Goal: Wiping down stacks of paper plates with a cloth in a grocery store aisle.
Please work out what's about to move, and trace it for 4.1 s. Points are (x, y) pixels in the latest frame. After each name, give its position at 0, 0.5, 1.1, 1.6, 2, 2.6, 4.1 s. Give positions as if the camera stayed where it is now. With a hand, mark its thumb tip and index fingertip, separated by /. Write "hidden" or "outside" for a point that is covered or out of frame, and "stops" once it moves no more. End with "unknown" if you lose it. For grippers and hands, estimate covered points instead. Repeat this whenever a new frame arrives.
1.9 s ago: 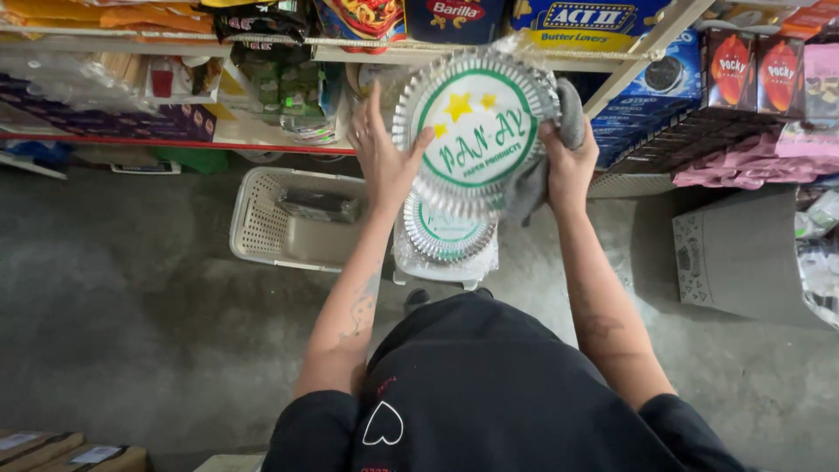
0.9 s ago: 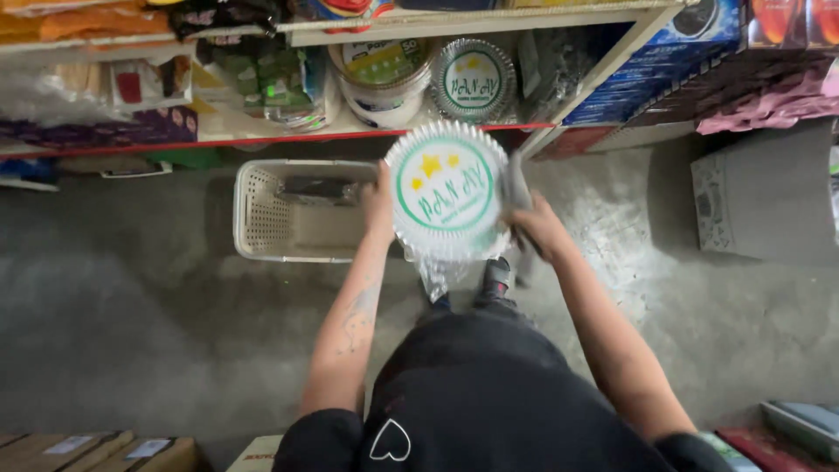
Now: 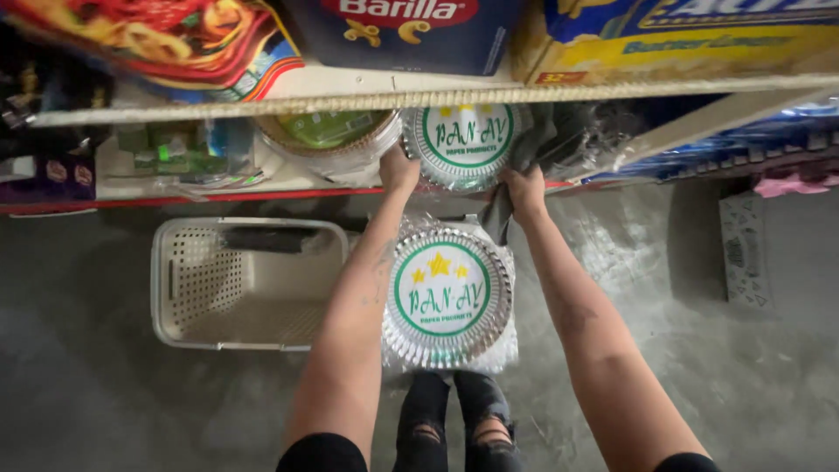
gray cloth: (515, 177) (497, 195) (486, 257) (472, 312) (620, 223) (755, 306) (337, 319)
wrapped pack of silver paper plates: (444, 292) (444, 292) (444, 292) (461, 286) (528, 308) (620, 290) (488, 310)
left hand: (416, 151)/(409, 146) (416, 151)/(407, 148) (389, 286)/(377, 281) (431, 324)/(426, 316) (460, 407)/(453, 372) (529, 418)/(509, 334) (198, 396)/(241, 411)
right hand: (497, 174)/(503, 169) (498, 150)/(511, 157) (481, 294)/(489, 254) (470, 342)/(485, 284) (570, 274)/(644, 189) (687, 385)/(716, 300) (233, 417)/(222, 297)

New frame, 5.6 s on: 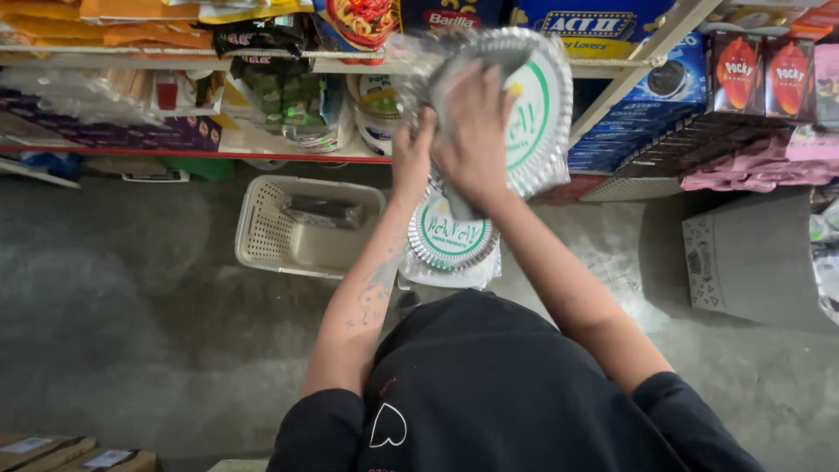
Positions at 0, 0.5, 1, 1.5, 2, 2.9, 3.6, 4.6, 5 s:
gray cloth: (469, 79) (505, 71) (522, 112) (417, 171) (465, 104) (423, 130) (512, 124) (470, 80) (494, 98)
wrapped pack of silver paper plates: (498, 115) (507, 120) (450, 102) (445, 139) (445, 149) (469, 134) (452, 142) (485, 158) (449, 126)
left hand: (429, 111)/(431, 104) (438, 109)/(443, 126) (381, 102)/(387, 99) (416, 116)/(437, 127) (425, 184)/(434, 166) (417, 169)/(422, 109) (405, 164)/(426, 136) (421, 145)/(443, 135) (373, 123)/(410, 113)
right hand: (436, 123)/(451, 73) (470, 96)/(520, 42) (506, 109)/(536, 69) (442, 207)/(424, 178) (460, 110)/(472, 54) (409, 170)/(404, 114) (506, 94)/(528, 78) (444, 114)/(483, 57) (481, 108)/(500, 64)

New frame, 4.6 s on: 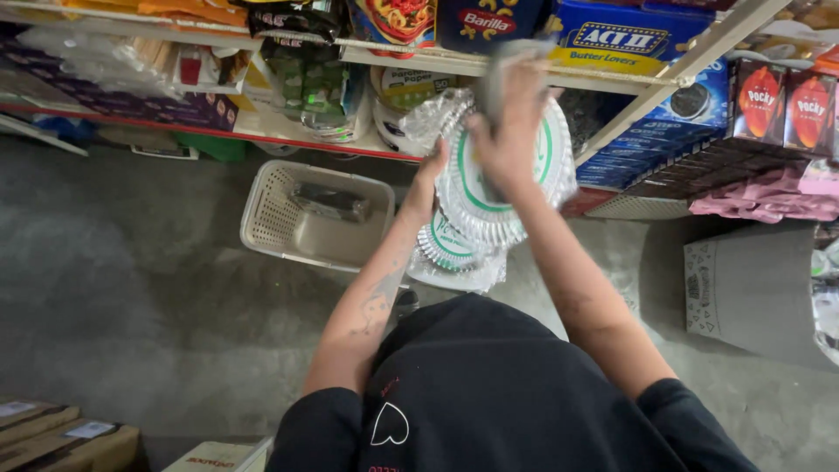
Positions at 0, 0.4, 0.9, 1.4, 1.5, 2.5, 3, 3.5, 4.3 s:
gray cloth: (501, 85) (523, 106) (543, 104) (568, 91) (569, 80) (519, 117) (520, 112) (544, 102) (476, 118)
wrapped pack of silver paper plates: (505, 164) (474, 129) (473, 136) (490, 112) (499, 114) (483, 121) (523, 156) (506, 128) (508, 112)
left hand: (443, 145)/(465, 138) (398, 119)/(435, 112) (400, 111)/(438, 107) (422, 111)/(430, 112) (429, 113)/(438, 117) (421, 103)/(431, 113) (462, 124)/(463, 142) (432, 112)/(446, 134) (423, 114)/(429, 111)
right hand: (470, 117)/(516, 63) (509, 114)/(533, 72) (522, 120)/(564, 72) (558, 104)/(588, 68) (548, 95)/(585, 57) (494, 148)/(502, 105) (525, 81)/(564, 37) (526, 104)/(570, 61) (435, 151)/(436, 110)

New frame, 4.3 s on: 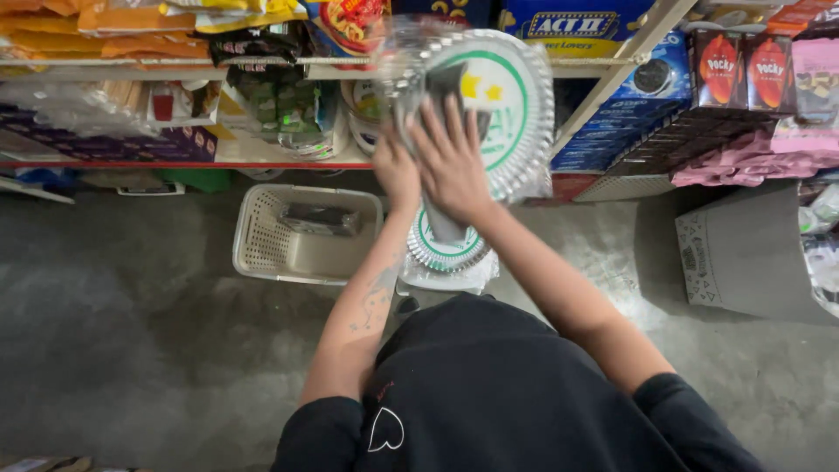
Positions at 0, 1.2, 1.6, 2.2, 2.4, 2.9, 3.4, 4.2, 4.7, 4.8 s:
gray cloth: (443, 125) hidden (516, 126) (507, 96) (448, 118) (447, 131) (456, 145) (489, 108) (483, 132) (472, 118)
wrapped pack of silver paper plates: (476, 114) (505, 137) (472, 140) (479, 149) (486, 142) (477, 146) (497, 170) (469, 137) (440, 135) (461, 144)
left hand: (392, 126)/(399, 121) (440, 134)/(439, 137) (399, 134)/(410, 141) (406, 134)/(418, 150) (404, 135)/(415, 143) (397, 135)/(411, 142) (430, 144)/(434, 155) (395, 129)/(409, 131) (372, 140)/(388, 143) (389, 148)/(401, 151)
right hand: (407, 160)/(403, 121) (530, 135)/(494, 103) (521, 86)/(532, 58) (479, 128)/(509, 79) (437, 161)/(439, 111) (431, 169)/(425, 124) (439, 123)/(447, 115) (461, 117)/(489, 66) (464, 139)/(475, 99) (449, 135)/(465, 89)

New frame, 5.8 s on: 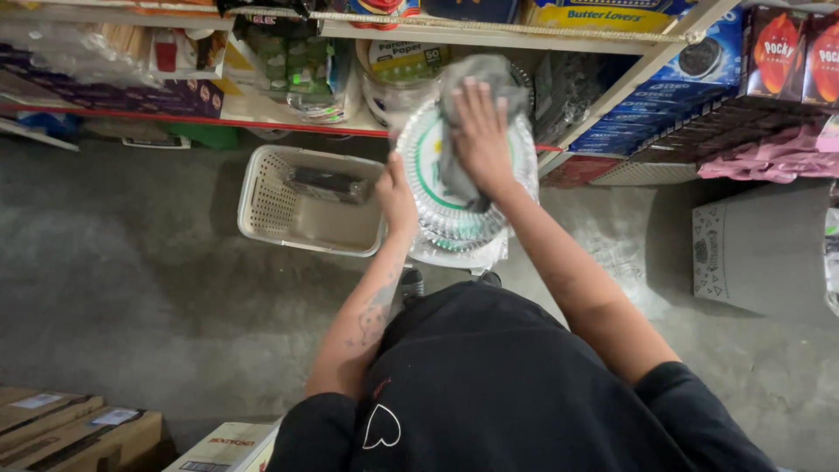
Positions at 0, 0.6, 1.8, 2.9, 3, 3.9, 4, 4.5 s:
gray cloth: (469, 118) (520, 229) (502, 209) (467, 77) (453, 99) (464, 98) (458, 110) (447, 121)
wrapped pack of silver paper plates: (465, 160) (484, 178) (490, 103) stops
wrapped pack of silver paper plates: (459, 239) (459, 239) (459, 239) (496, 108) (474, 98) (497, 108) (499, 113) (460, 92)
left hand: (393, 153)/(407, 158) (445, 168)/(432, 179) (426, 203)/(407, 202) (427, 130)/(435, 119) (406, 119)/(420, 114) (420, 118)/(431, 121) (420, 118)/(428, 123) (393, 106)/(397, 88)
right hand: (454, 135)/(455, 95) (517, 211)/(523, 205) (505, 215)/(517, 196) (452, 139)/(445, 110) (431, 167)/(432, 120) (434, 141)/(456, 75) (423, 149)/(436, 91) (432, 152)/(417, 113)

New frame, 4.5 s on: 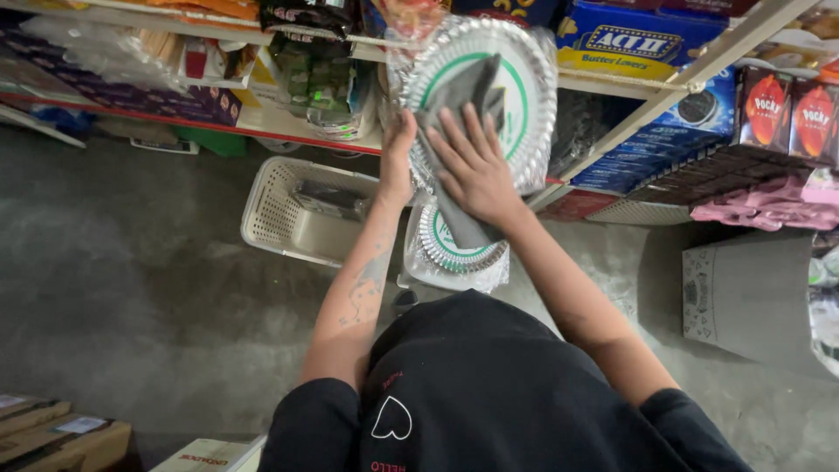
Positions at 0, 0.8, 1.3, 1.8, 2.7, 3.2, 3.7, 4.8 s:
gray cloth: (463, 138) (504, 90) (519, 102) (517, 87) (448, 128) (495, 119) (484, 105) (469, 136)
wrapped pack of silver paper plates: (477, 111) (499, 115) (485, 122) (496, 120) (419, 114) (451, 133) (438, 127) (457, 171)
left hand: (410, 118)/(415, 102) (432, 124)/(433, 140) (422, 131)/(440, 114) (433, 132)/(433, 136) (414, 114)/(414, 109) (409, 142)/(431, 134) (384, 140)/(407, 127) (416, 144)/(427, 137)
right hand: (445, 166)/(435, 127) (457, 96)/(507, 46) (502, 106)/(529, 63) (488, 93)/(526, 41) (463, 155)/(461, 136) (484, 104)/(500, 57) (470, 99)/(490, 47) (456, 134)/(470, 91)

